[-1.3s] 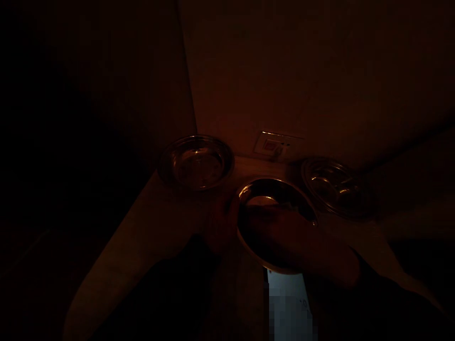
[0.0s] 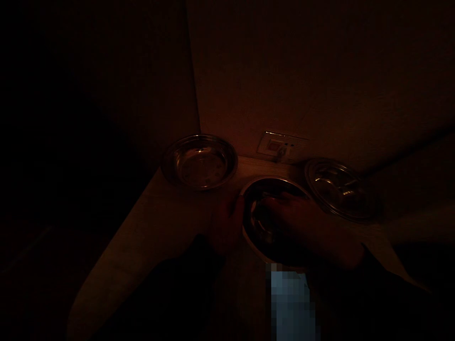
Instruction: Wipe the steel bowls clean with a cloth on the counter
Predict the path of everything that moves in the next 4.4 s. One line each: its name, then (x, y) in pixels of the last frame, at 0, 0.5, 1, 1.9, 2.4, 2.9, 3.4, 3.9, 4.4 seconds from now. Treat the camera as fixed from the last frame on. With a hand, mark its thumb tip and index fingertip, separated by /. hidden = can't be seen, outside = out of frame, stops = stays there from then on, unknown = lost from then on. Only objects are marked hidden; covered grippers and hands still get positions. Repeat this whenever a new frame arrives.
round steel bowl: (282, 222) (281, 222) (281, 229) (280, 226) (281, 225) (280, 227) (279, 229) (281, 232) (280, 232)
dark cloth: (263, 214) (263, 217) (259, 232) (271, 218) (273, 216) (267, 222) (265, 219) (258, 232) (259, 232)
left hand: (243, 194)/(248, 189) (242, 195)/(250, 193) (243, 194)/(245, 195) (244, 195)/(250, 192) (244, 196)/(249, 192) (243, 197)/(250, 193) (241, 195)/(244, 198) (239, 196)/(246, 192) (242, 194)/(246, 192)
right hand: (274, 215)/(262, 205) (272, 213)/(259, 202) (261, 235)/(249, 230) (270, 206)/(266, 196) (274, 203)/(269, 189) (277, 217)/(267, 205) (275, 221)/(263, 205) (265, 233)/(249, 221) (267, 233)/(250, 223)

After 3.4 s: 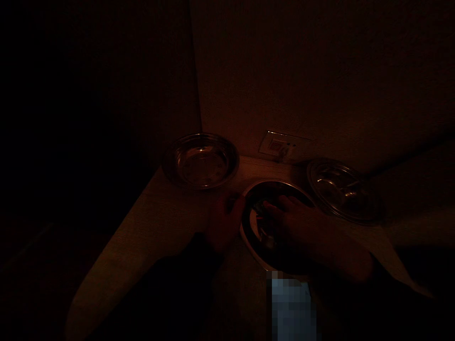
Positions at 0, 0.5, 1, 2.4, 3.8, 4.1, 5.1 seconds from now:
dark cloth: (266, 220) (259, 232) (260, 232) (257, 229) (264, 235) stops
left hand: (242, 195)/(245, 198) (241, 195)/(247, 192) (243, 193)/(247, 191) (245, 195)/(250, 190) (253, 194)/(253, 188) stops
right hand: (276, 222)/(264, 205) (266, 234)/(249, 221) (268, 233)/(250, 223) (265, 227)/(254, 215) (272, 235)/(255, 233) (271, 232)/(259, 224) (270, 234)/(257, 225)

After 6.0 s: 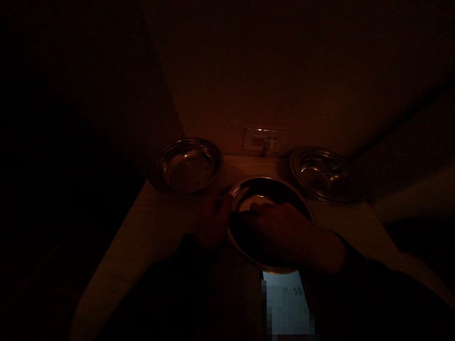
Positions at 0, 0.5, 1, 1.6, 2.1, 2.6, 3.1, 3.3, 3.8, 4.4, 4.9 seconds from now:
dark cloth: (246, 227) (262, 210) (248, 227) (258, 212) (256, 214) (248, 230) (253, 210) (248, 228) (254, 210) (259, 209) (248, 222)
right hand: (256, 228)/(245, 221) (265, 205)/(263, 203) (255, 228)/(241, 222) (261, 211)/(255, 205) (260, 210)/(256, 206) (252, 233)/(246, 230) (257, 211)/(249, 206) (254, 230)/(245, 229) (255, 210)/(250, 207) (260, 202)/(254, 199) (254, 217)/(245, 214)

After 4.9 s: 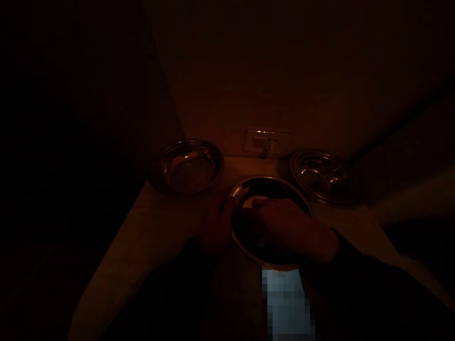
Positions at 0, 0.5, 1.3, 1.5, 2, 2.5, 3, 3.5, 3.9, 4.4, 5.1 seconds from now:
dark cloth: (249, 224) (251, 233) (253, 231) (258, 206) (255, 213) (252, 220) (249, 226) (248, 216) (251, 213) (252, 231) (249, 228)
right hand: (256, 220)/(246, 216) (261, 234)/(248, 236) (259, 228)/(246, 229) (266, 205)/(254, 193) (262, 216)/(248, 206) unknown

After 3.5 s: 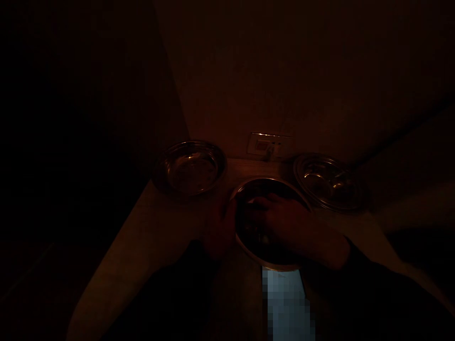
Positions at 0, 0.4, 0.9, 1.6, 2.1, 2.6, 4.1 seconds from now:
dark cloth: (251, 219) (253, 216) (254, 234) (252, 230) (258, 213) (251, 224) hidden
right hand: (260, 221)/(246, 214) (264, 219)/(250, 213) (262, 234)/(249, 236) (259, 231)/(247, 230) (261, 215)/(250, 207) (262, 220)/(251, 215) unknown

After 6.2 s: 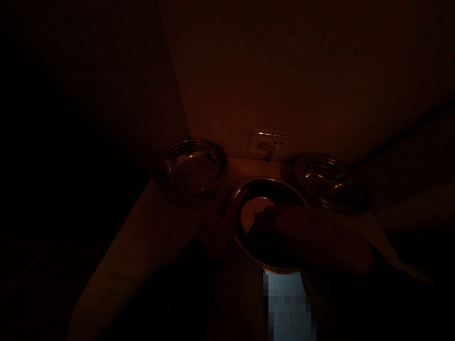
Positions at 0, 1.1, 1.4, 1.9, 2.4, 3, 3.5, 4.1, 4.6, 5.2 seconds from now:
dark cloth: (261, 237) (258, 233) (258, 210) (255, 232) (254, 233) (253, 220) (259, 209) (250, 223) (251, 228) (259, 209)
right hand: (270, 238)/(256, 237) (265, 238)/(250, 242) (264, 211)/(251, 199) (260, 234)/(247, 234) (266, 234)/(245, 237) (261, 220)/(247, 214) (264, 211)/(255, 200) (261, 221)/(246, 212) (259, 228)/(243, 224) (262, 211)/(256, 198)

